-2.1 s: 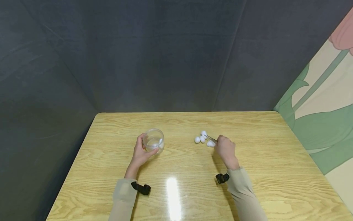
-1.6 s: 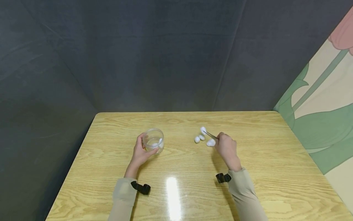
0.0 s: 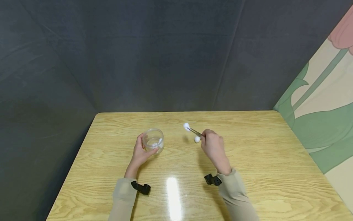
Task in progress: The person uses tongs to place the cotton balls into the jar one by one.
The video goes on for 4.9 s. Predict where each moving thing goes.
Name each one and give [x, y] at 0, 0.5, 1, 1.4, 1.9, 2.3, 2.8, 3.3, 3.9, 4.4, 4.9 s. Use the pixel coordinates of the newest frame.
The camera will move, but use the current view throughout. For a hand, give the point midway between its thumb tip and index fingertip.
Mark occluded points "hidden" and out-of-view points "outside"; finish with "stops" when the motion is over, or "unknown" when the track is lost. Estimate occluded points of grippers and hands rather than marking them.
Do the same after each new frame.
metal tweezers: [196, 132] [190, 132] [183, 132] [176, 133] [169, 136] [166, 137] [167, 137] [173, 137] [182, 136] [190, 135] [199, 135]
white cotton ball: [186, 126] [180, 126] [173, 127] [166, 128] [159, 132] [156, 134] [157, 142] stops
right hand: [207, 137] [201, 137] [193, 136] [187, 137] [180, 139] [177, 141] [179, 140] [184, 141] [192, 140] [200, 139] [210, 140]

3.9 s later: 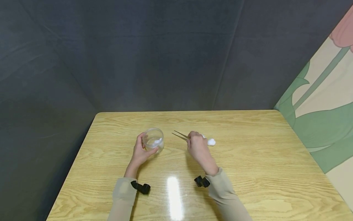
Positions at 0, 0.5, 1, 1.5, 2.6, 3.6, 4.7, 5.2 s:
metal tweezers: [181, 136] [190, 134] [199, 134] [205, 136] [208, 139] [209, 138] [201, 134] [195, 133]
white cotton ball: [204, 136] [204, 136] [204, 136] [204, 136] [201, 137] [202, 134] [192, 130] [186, 128]
right hand: [192, 140] [200, 139] [210, 140] [216, 141] [220, 144] [221, 142] [211, 139] [205, 137]

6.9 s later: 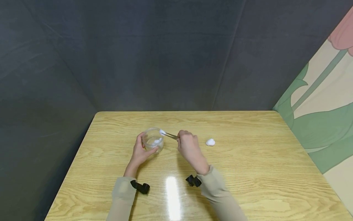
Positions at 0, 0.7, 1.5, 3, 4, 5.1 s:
metal tweezers: [172, 136] [167, 137] [171, 135] [185, 135] [195, 138] [201, 142]
right hand: [182, 139] [178, 140] [181, 140] [195, 140] [205, 144] [211, 146]

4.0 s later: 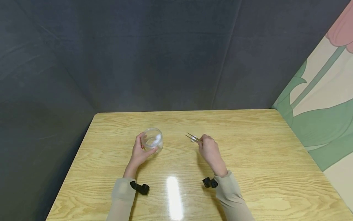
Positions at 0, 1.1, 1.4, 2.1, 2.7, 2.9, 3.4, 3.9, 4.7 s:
metal tweezers: [194, 138] [200, 141] [200, 141] [200, 141] [198, 138] [197, 137] [193, 135] [188, 135] [183, 135]
white cotton ball: [193, 139] [194, 138] [194, 138] [193, 137] [190, 134] [189, 133] [185, 131] [180, 131] [174, 130]
right hand: [204, 143] [210, 146] [211, 146] [210, 145] [208, 143] [207, 142] [203, 140] [198, 140] [193, 139]

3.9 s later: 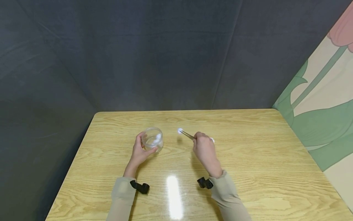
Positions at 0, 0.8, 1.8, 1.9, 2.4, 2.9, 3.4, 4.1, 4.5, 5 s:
metal tweezers: [188, 135] [183, 134] [173, 135] [172, 135] [166, 137] [164, 138] [167, 137] [176, 137] [182, 136] [188, 136]
white cotton ball: [180, 131] [175, 130] [164, 131] [163, 131] [158, 134] [158, 137] hidden hidden hidden hidden
right hand: [198, 140] [193, 139] [184, 139] [182, 139] [177, 141] [176, 142] [178, 142] [187, 141] [193, 141] [199, 141]

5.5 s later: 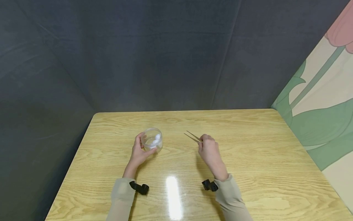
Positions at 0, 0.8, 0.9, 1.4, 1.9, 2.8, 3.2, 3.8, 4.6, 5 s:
metal tweezers: [193, 136] [204, 137] [206, 137] [212, 141] [216, 143] [216, 146] [216, 144] [213, 140] [207, 138] [203, 137]
large white cotton ball: [209, 141] [209, 141] [209, 141] [209, 141] [209, 141] [209, 142] [208, 140] [205, 135] [198, 133] [195, 132]
right hand: [204, 142] [214, 143] [216, 144] [223, 147] [227, 149] [227, 151] [226, 149] [223, 145] [217, 144] [213, 142]

